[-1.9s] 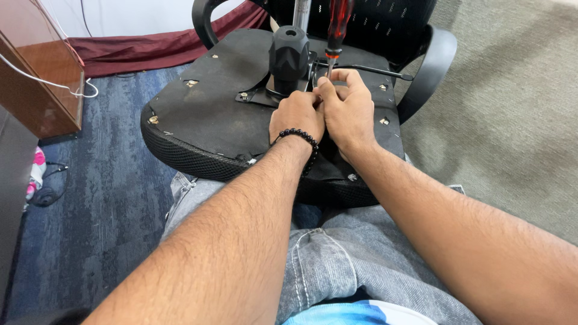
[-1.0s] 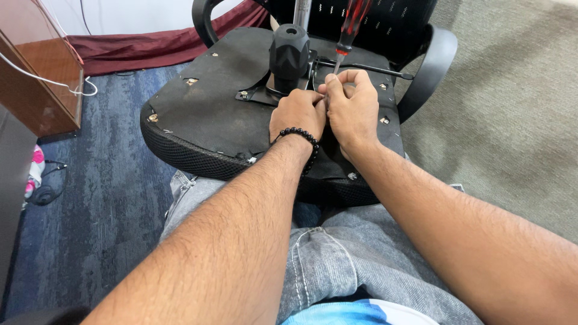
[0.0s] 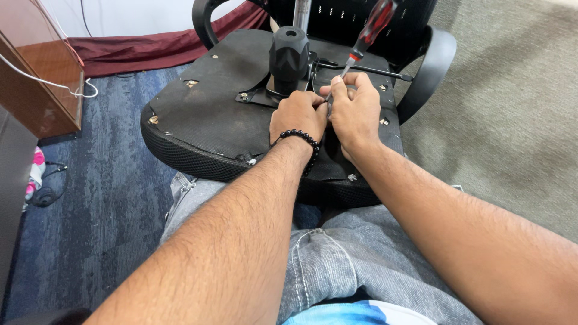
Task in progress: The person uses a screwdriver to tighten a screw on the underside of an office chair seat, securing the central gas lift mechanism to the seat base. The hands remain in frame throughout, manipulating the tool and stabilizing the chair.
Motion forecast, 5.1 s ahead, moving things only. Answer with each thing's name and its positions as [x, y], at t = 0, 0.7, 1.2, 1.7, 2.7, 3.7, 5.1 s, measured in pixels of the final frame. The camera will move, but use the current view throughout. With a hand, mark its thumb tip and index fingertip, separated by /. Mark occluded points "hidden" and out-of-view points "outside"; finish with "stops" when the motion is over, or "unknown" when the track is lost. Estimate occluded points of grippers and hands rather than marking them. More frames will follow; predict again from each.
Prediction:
red and black screwdriver: [356, 54] [341, 52] [335, 51] [336, 50] [332, 49] [352, 54] [319, 52]
right hand: [336, 78]/[334, 78] [328, 80]/[328, 83] [324, 82]/[327, 84] [325, 86]/[331, 87] [324, 81]/[322, 80] [331, 83]/[336, 85] [319, 79]/[321, 83]

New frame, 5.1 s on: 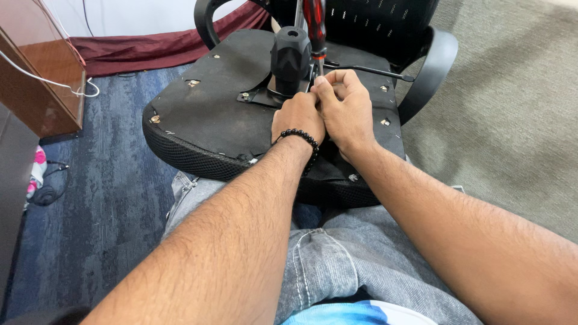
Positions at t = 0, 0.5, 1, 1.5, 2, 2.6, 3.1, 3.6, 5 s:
red and black screwdriver: [319, 52] [323, 51] [332, 50] [328, 50] [323, 48] [330, 48] [336, 49] stops

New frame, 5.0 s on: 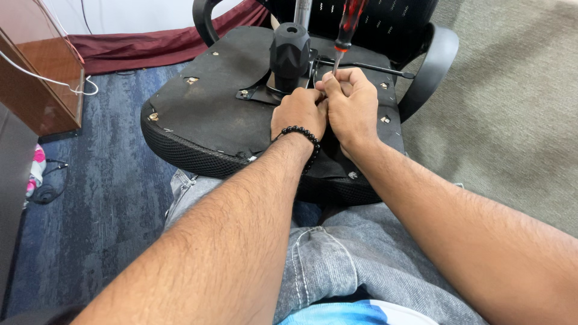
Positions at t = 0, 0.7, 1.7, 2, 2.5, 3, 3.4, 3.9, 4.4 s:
red and black screwdriver: [341, 46] [343, 43] [319, 53] [330, 52] [326, 55] [329, 57] [339, 65] [334, 73] hidden
right hand: [329, 76]/[326, 79] [334, 75]/[321, 73] [319, 76]/[318, 75] [325, 75]/[317, 76] [319, 76]/[318, 78] [323, 77]/[313, 80] [322, 73]/[325, 76] [326, 80]/[320, 75] [319, 81]/[314, 85]

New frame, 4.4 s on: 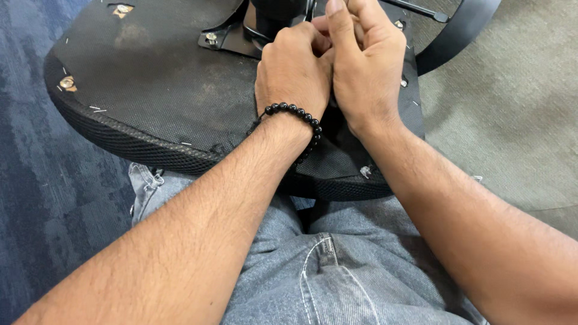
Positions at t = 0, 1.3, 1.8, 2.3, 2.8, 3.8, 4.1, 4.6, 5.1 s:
red and black screwdriver: hidden [334, 44] [334, 44] outside outside outside outside outside outside
left hand: [342, 42]/[328, 50] [341, 48]/[331, 53] [332, 54]/[331, 56] [339, 51]/[329, 57] [340, 43]/[334, 51] [340, 39]/[334, 45] [338, 32]/[332, 37] [328, 30]/[327, 44] [334, 35]/[331, 41]
right hand: [334, 9]/[324, 14] [335, 7]/[342, 25] [348, 5]/[329, 11] [335, 7]/[333, 15] outside/[350, 17] outside/[340, 9] outside outside outside/[347, 14]

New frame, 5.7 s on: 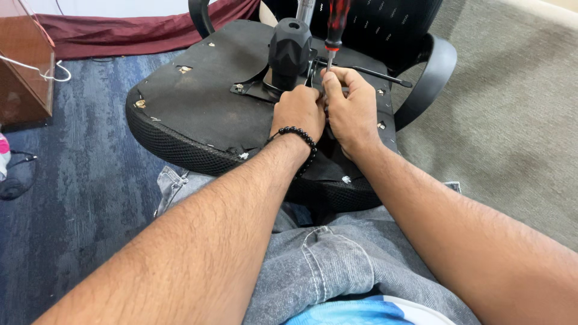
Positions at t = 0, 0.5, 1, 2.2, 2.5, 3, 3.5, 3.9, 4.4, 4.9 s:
red and black screwdriver: [332, 45] [332, 45] [330, 47] [339, 48] [338, 51] [332, 45] [336, 47] [337, 52] [335, 51] [342, 52]

